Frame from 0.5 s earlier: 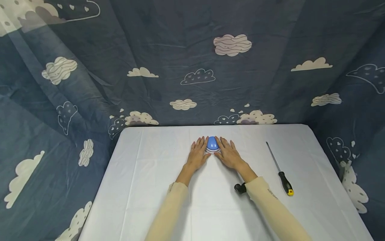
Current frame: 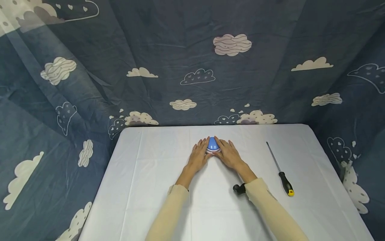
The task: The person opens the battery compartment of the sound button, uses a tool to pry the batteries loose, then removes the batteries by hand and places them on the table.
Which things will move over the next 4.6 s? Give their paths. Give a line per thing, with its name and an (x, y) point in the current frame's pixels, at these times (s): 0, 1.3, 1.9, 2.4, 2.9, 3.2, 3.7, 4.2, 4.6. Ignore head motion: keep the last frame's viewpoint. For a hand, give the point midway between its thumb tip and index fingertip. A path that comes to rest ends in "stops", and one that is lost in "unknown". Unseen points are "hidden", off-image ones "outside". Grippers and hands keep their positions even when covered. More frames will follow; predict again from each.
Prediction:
round blue and white sound button: (212, 145) (213, 147) (213, 150) (214, 149) (212, 156) (213, 152) (215, 150) (214, 152) (215, 148)
small white battery cover: hidden (213, 140) (217, 146) (219, 146) (218, 155) (219, 155) (218, 154) (216, 158) (214, 153)
right hand: (219, 144) (225, 141) (226, 143) (226, 144) (221, 153) (222, 151) (221, 150) (221, 152) (222, 149)

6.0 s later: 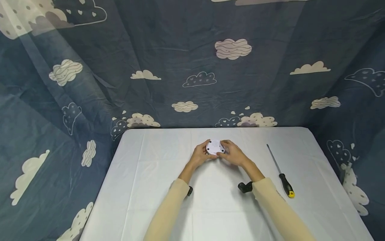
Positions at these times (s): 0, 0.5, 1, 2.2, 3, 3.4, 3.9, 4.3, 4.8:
small white battery cover: (215, 151) (215, 151) (215, 151) (215, 150) (218, 152) (230, 147) (254, 142) (260, 145) (261, 145)
right hand: (224, 147) (223, 149) (223, 151) (222, 150) (224, 152) (233, 147) (257, 143) (266, 147) (266, 148)

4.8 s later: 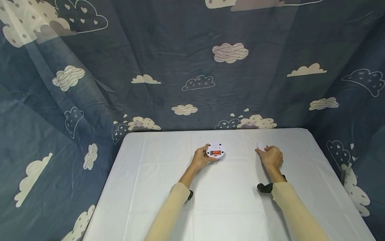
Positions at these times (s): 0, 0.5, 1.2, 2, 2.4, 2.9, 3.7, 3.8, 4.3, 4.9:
screwdriver with black and yellow handle: (283, 177) (283, 177) (282, 176) (285, 173) (278, 160) (254, 151) (255, 154) (255, 154) (249, 148) (246, 147)
right hand: (266, 149) (275, 153) (290, 179) (293, 179) (287, 166) (266, 154) (268, 154) (268, 153) (261, 147) (257, 145)

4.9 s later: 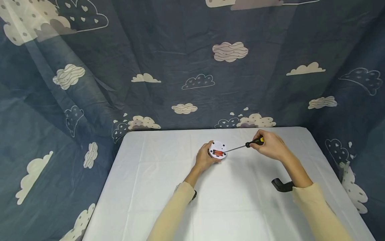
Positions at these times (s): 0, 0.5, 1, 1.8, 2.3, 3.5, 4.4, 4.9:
screwdriver with black and yellow handle: (246, 145) (251, 147) (256, 153) (257, 153) (253, 152) (250, 148) (249, 148) (254, 152)
right hand: (257, 144) (263, 145) (269, 152) (271, 153) (266, 151) (262, 147) (261, 147) (266, 151)

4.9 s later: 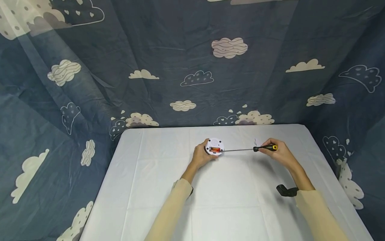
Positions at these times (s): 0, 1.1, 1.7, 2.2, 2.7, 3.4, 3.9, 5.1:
screwdriver with black and yellow handle: (253, 149) (254, 152) (254, 155) (254, 157) (253, 151) (244, 144) (251, 146) (247, 144)
right hand: (265, 148) (265, 152) (264, 157) (264, 159) (265, 151) (255, 143) (262, 145) (259, 144)

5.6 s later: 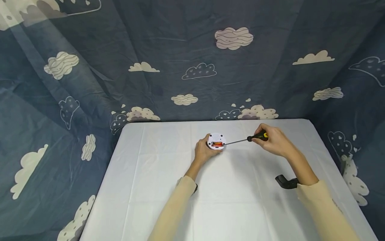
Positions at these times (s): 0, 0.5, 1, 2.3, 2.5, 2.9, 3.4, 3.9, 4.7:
screwdriver with black and yellow handle: (248, 139) (243, 139) (253, 139) (252, 146) (253, 145) (261, 148) (281, 145) (292, 151) (287, 158)
orange battery: (217, 145) (217, 145) (217, 145) (212, 136) stops
right hand: (259, 138) (254, 138) (265, 137) (262, 146) (264, 145) (273, 148) (293, 149) (301, 156) (266, 143)

